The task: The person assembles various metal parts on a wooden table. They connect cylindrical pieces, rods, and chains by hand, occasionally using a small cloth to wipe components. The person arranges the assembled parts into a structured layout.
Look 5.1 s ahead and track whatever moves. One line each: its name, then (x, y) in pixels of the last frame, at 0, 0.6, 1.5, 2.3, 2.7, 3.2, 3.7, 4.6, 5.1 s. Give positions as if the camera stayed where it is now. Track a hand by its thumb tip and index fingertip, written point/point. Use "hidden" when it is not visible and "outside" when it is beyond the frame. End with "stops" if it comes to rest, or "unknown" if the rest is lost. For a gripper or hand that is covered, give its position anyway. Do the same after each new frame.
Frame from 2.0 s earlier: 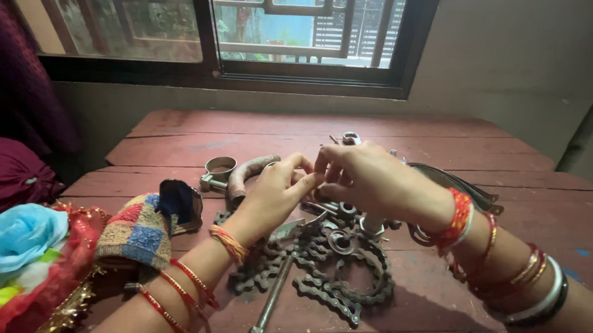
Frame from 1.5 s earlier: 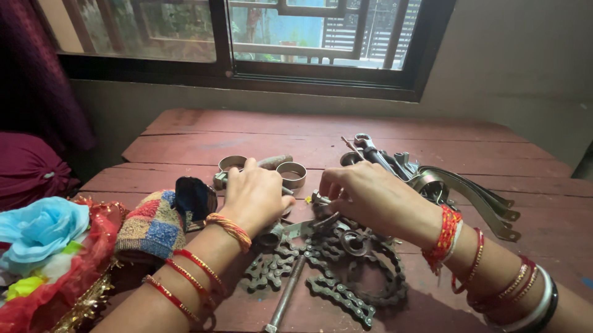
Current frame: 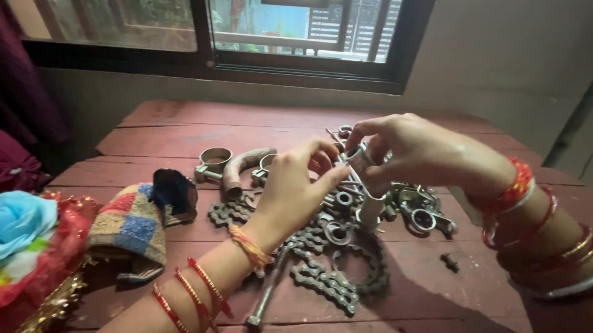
silver cylindrical sleeve: (357, 161) (415, 208) (400, 218) (415, 209) stops
metal ring clamp with bolt: (215, 161) (215, 161) (215, 161) (215, 161) (215, 161) (215, 161) (215, 161) (215, 161) (221, 149)
left hand: (346, 168)/(338, 157) (357, 231)/(357, 210) (338, 205)/(335, 202) (357, 221)/(354, 207) (362, 223)/(361, 212) (309, 176)/(308, 178) (263, 173)/(270, 170) (269, 190)/(272, 171) (224, 164)/(225, 156)
right hand: (358, 179)/(344, 154) (404, 210)/(396, 191) (398, 226)/(389, 183) (414, 222)/(418, 205) (426, 226)/(416, 216) (372, 177)/(362, 156) (303, 179)/(292, 176) (320, 169)/(314, 158) (303, 194)/(278, 182)

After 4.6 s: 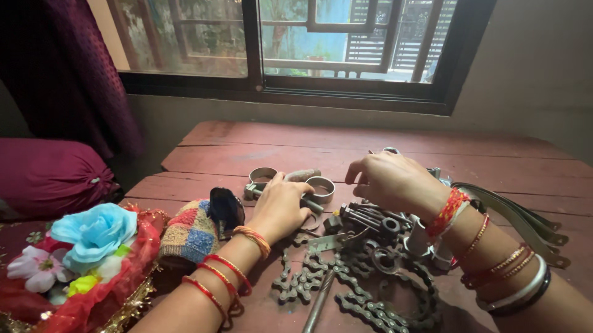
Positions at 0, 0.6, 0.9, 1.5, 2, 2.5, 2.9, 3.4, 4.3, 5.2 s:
metal ring clamp with bolt: (262, 179) (272, 174) (267, 175) (275, 184) (273, 180) (290, 155) (326, 170) (316, 181) (295, 178) (311, 163)
metal ring clamp with bolt: (319, 190) (325, 195) (323, 197) (321, 214) (323, 210) (320, 210) (333, 200) (354, 179) (319, 190) (320, 198)
rusty curved pipe: (297, 177) (297, 177) (291, 179) (297, 192) (257, 192) stops
left hand: (309, 209)/(312, 192) (268, 184)/(268, 176) (295, 191)/(268, 183) (289, 202)/(269, 197) (286, 185)/(269, 191) (289, 154)/(281, 164) (322, 168)/(317, 178) (306, 173)/(303, 181) (289, 170)/(286, 182) (316, 173)/(310, 175)
right hand: (359, 192)/(352, 181) (341, 215)/(318, 202) (338, 216)/(320, 209) (336, 209)/(316, 202) (328, 216)/(331, 219) (321, 212)/(327, 215) (340, 188)/(338, 188) (358, 163)/(365, 167) (323, 199)/(324, 194) (322, 189)/(321, 135)

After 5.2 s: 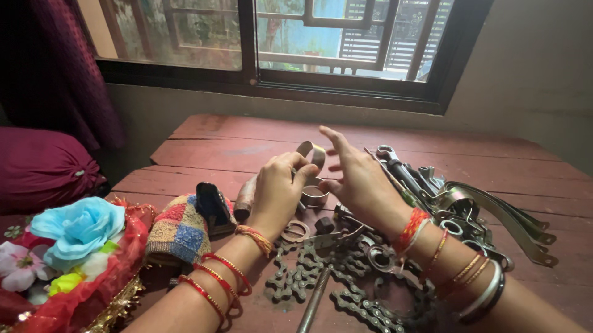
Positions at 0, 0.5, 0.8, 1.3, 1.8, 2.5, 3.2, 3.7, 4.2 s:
metal ring clamp with bolt: (310, 157) (335, 163) (355, 167) (355, 174) (356, 184) (354, 199) stops
rusty curved pipe: (247, 191) (247, 191) (247, 191) (247, 191) (247, 191) (286, 180) (257, 186) stops
flat metal bracket: (324, 240) (324, 240) (324, 240) (324, 240) (324, 240) (324, 240) (324, 240) (324, 240) (338, 236)
left hand: (314, 168)/(307, 170) (328, 174)/(322, 155) (308, 176)/(308, 172) (319, 206)/(303, 203) (317, 187)/(304, 188) (283, 178)/(279, 177) (316, 192)/(305, 191) (330, 216)/(328, 213) (324, 236)/(331, 229)
right hand: (320, 184)/(320, 129) (337, 182)/(350, 173) (359, 171)/(366, 165) (349, 182)/(370, 173) (350, 195)/(372, 190) (356, 194)/(364, 190) (337, 220)/(322, 212) (384, 191)/(376, 191) (379, 191)/(367, 190)

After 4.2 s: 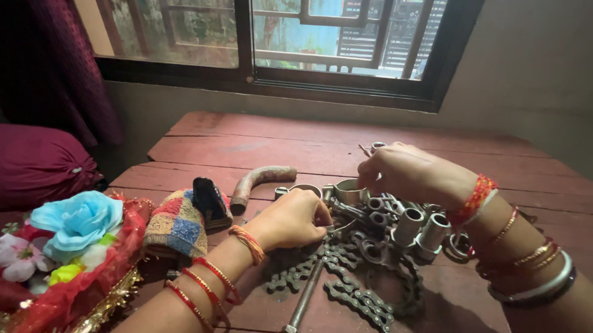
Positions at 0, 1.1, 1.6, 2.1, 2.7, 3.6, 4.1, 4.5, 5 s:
flat metal bracket: (334, 228) (345, 192) hidden hidden hidden hidden hidden hidden hidden
thin rusty pin: hidden hidden (310, 234) hidden hidden hidden hidden (305, 185) (321, 173)
left hand: (321, 230)/(328, 224) (331, 179)/(339, 173) (303, 203)/(301, 200) (323, 233)/(323, 226) (315, 232)/(318, 230) (307, 183)/(307, 184) (308, 175)/(309, 178) (302, 155)/(304, 158) (319, 162)/(321, 166)
right hand: (374, 186)/(362, 185) (346, 187)/(351, 181) (382, 193)/(386, 183) (374, 192)/(369, 180) (345, 242)/(336, 235) (312, 256)/(299, 248) (360, 186)/(359, 176) (376, 179)/(369, 179) (327, 188)/(327, 179)

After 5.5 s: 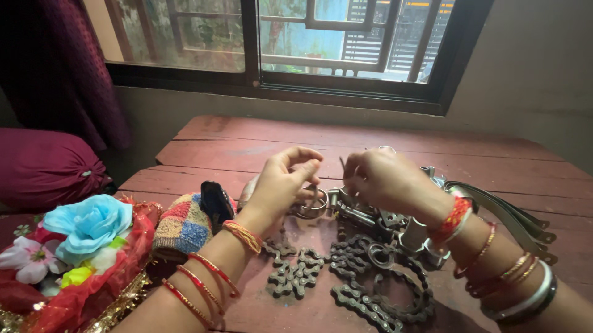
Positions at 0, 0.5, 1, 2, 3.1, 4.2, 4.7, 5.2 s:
rusty curved pipe: (250, 189) (250, 189) (264, 177) (270, 184) stops
dark roller chain: (340, 261) (340, 261) (340, 261) (348, 264) (340, 283) (334, 290) (328, 270) (336, 209)
left hand: (316, 162)/(321, 161) (278, 161)/(280, 160) (261, 195)/(247, 176) (357, 282)/(338, 238) (333, 276)/(326, 243) (343, 283)/(328, 243) (328, 261)/(322, 239) (338, 190)/(323, 178)
right hand: (347, 181)/(349, 181) (379, 186)/(379, 179) (382, 185)/(380, 180) (356, 235)/(347, 211) (390, 258)/(383, 247) (369, 213)/(363, 208) (359, 251)/(352, 239) (340, 243)/(324, 197)

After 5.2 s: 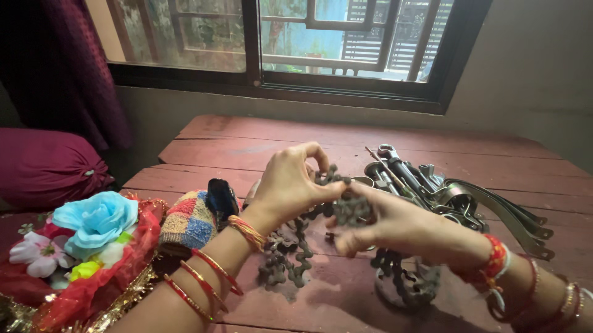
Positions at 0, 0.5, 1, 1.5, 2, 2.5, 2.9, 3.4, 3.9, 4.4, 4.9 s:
dark roller chain: (338, 203) (361, 189) (357, 191) (345, 194) (359, 190) (374, 177) (382, 167) (376, 163) (362, 205) stops
left hand: (340, 186)/(324, 175) (335, 231)/(309, 218) (299, 275)/(288, 258) (345, 186)/(344, 195) (330, 177)/(329, 177) (318, 252)/(309, 196) (305, 230)/(308, 202) (318, 190)/(314, 184) (363, 247)/(345, 202) (359, 269)/(373, 261) (346, 219)/(354, 217)
right hand: (341, 238)/(325, 193) (368, 167)/(355, 156) (361, 178)/(358, 161) (370, 169)/(336, 172) (350, 192)/(342, 185) (377, 169)/(371, 169) (380, 164)/(374, 159) (365, 180)/(365, 152) (363, 199)/(376, 172) (368, 198)/(376, 189) (368, 184)/(377, 201)

